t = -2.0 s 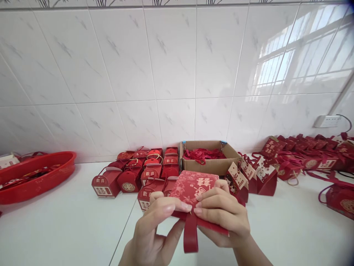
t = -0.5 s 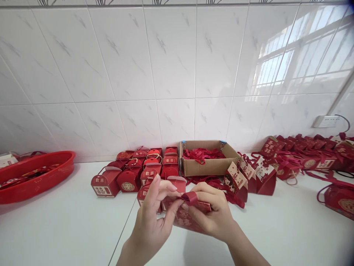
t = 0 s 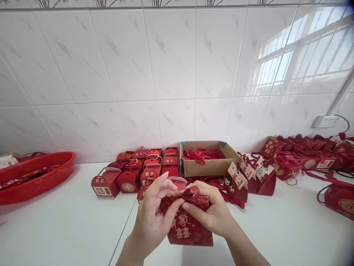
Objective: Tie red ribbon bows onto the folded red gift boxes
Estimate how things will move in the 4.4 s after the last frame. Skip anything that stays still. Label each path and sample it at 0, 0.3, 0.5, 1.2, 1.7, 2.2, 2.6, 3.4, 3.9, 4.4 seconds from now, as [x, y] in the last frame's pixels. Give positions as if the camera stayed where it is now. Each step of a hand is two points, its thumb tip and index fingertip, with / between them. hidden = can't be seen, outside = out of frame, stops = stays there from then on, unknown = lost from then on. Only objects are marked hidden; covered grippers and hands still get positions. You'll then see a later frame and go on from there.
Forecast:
tapered red gift box with gold characters and ribbon loop: [189, 221] [188, 215] [187, 211] [188, 222] [188, 224] [188, 230] [187, 229] [188, 225] [205, 223] [284, 190]
left hand: [176, 199]/[167, 175] [175, 200]/[168, 172] [175, 203]/[168, 175] [176, 199]/[163, 169] [176, 201]/[163, 170] [175, 203]/[165, 173] [175, 204]/[165, 173] [175, 201]/[166, 171] [177, 201]/[169, 170] [146, 184]/[132, 162]
right hand: [184, 205]/[182, 202] [187, 204]/[182, 205] [190, 202]/[183, 203] [185, 206]/[183, 204] [184, 206]/[184, 204] [183, 205]/[183, 205] [181, 211]/[187, 206] [183, 204]/[194, 210] [198, 196]/[201, 195] [298, 170]/[313, 173]

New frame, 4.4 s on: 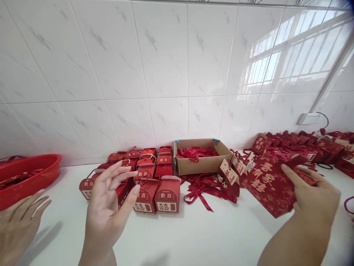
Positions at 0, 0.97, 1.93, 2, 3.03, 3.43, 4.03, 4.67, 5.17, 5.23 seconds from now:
tapered red gift box with gold characters and ribbon loop: [272, 185] [269, 201] stops
red gift box with rounded flaps and cord: [145, 197] [145, 197] [144, 202] [144, 202] [144, 217] [149, 226] [168, 249] [172, 198] stops
long red satin ribbon: hidden hidden hidden hidden [199, 197] [199, 182] [184, 191] [197, 199] [179, 204] [180, 204]
left hand: [137, 186]/[121, 164] [138, 186]/[133, 182] [146, 191]/[136, 183] [146, 191]/[135, 182] [147, 201]/[140, 202] [134, 221]/[133, 221] [156, 231]/[156, 236] [175, 189]/[178, 178] [170, 189]/[161, 206] [166, 189]/[156, 205]

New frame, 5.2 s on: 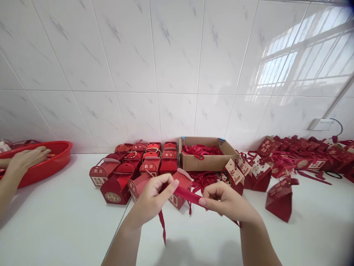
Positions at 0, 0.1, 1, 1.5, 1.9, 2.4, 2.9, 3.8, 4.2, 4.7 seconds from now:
red gift box with rounded flaps and cord: [179, 189] [179, 189] [179, 189] [181, 188] [178, 202] [177, 204] stops
long red satin ribbon: [187, 195] [188, 195] [239, 182] [250, 208] [223, 228] [223, 229] [222, 229] [222, 229] [221, 229] [213, 206]
left hand: [179, 181]/[169, 195] [176, 180]/[165, 194] [170, 172]/[164, 181] [182, 191]/[178, 183] [169, 206]/[180, 192] [175, 200]/[184, 188] [183, 194]/[188, 188] [183, 194]/[188, 189] [184, 192]/[188, 190] [185, 189]/[186, 193]
right hand: [199, 201]/[210, 212] [204, 200]/[216, 212] [343, 182]/[327, 185] [242, 163]/[238, 159] [204, 187]/[200, 187] [197, 193]/[195, 197] [197, 193]/[196, 197] [195, 192]/[197, 198] [192, 192]/[192, 198] [191, 188]/[190, 194]

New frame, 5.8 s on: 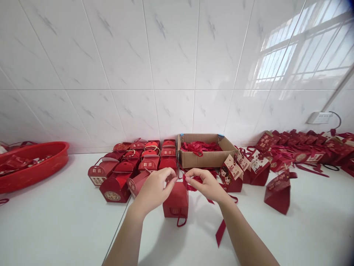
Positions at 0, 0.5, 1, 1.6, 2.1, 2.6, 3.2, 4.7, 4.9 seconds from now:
red gift box with rounded flaps and cord: [176, 200] [177, 199] [180, 201] [184, 206] [185, 206] [185, 203] [185, 203] [186, 200] [186, 200]
long red satin ribbon: [200, 189] [196, 198] [199, 198] [200, 205] [200, 205] [193, 188] [189, 189] stops
left hand: [175, 177]/[175, 182] [168, 189]/[159, 195] [171, 188]/[162, 195] [177, 192]/[165, 198] [172, 183]/[171, 189] [153, 160]/[154, 165] [171, 181]/[171, 183] [174, 189]/[171, 191] [173, 192]/[171, 194]
right hand: [187, 178]/[186, 182] [231, 174]/[229, 178] [185, 178]/[186, 184] [181, 188]/[181, 196] [179, 187]/[178, 192] [198, 177]/[194, 178] [199, 196]/[199, 194] [202, 196]/[205, 195] [202, 198]/[204, 197]

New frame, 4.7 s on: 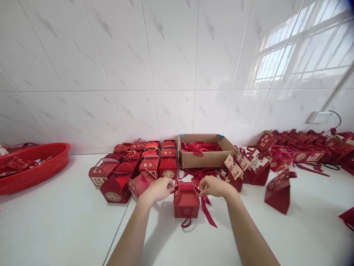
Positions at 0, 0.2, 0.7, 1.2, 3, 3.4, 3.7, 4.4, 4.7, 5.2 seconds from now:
red gift box with rounded flaps and cord: [186, 201] [186, 201] [186, 200] [187, 201] [188, 202] [186, 208] [186, 210] [178, 226] [178, 222] [181, 224]
long red satin ribbon: [189, 188] [189, 190] [189, 194] [189, 191] [188, 189] [188, 191] [188, 195] [180, 208] [179, 206] [181, 209]
left hand: [174, 190]/[171, 192] [173, 193]/[171, 194] [170, 197]/[171, 199] [172, 192]/[169, 195] [157, 162]/[165, 162] [164, 172]/[170, 160] [163, 177]/[166, 162] [171, 182]/[165, 162] [170, 184]/[169, 162] [164, 174]/[164, 168]
right hand: [202, 197]/[205, 195] [202, 199]/[204, 197] [204, 201]/[206, 199] [205, 197]/[205, 193] [219, 158]/[206, 158] [211, 169]/[201, 160] [212, 171]/[203, 161] [208, 178]/[198, 169] [208, 179]/[198, 170] [209, 180]/[202, 171]

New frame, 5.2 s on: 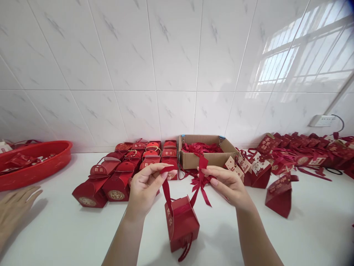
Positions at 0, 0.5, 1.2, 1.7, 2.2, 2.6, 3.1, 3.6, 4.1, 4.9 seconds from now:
long red satin ribbon: [182, 209] [182, 210] [181, 209] [183, 209] [187, 210] [188, 211] [189, 211] [189, 210] [189, 210] [183, 187]
left hand: [166, 173]/[166, 168] [163, 176]/[160, 166] [164, 176]/[165, 170] [168, 183]/[173, 170] [168, 183]/[173, 168] [172, 184]/[177, 173] [182, 185]/[181, 181] [186, 184]/[172, 167] [188, 183]/[181, 167] [176, 171]/[177, 160]
right hand: [211, 180]/[203, 172] [213, 181]/[206, 174] [212, 183]/[204, 171] [211, 184]/[206, 171] [216, 181]/[209, 171] [207, 181]/[204, 176] [196, 180]/[193, 177] [190, 188]/[187, 193] [193, 178]/[192, 190] [197, 183]/[183, 182]

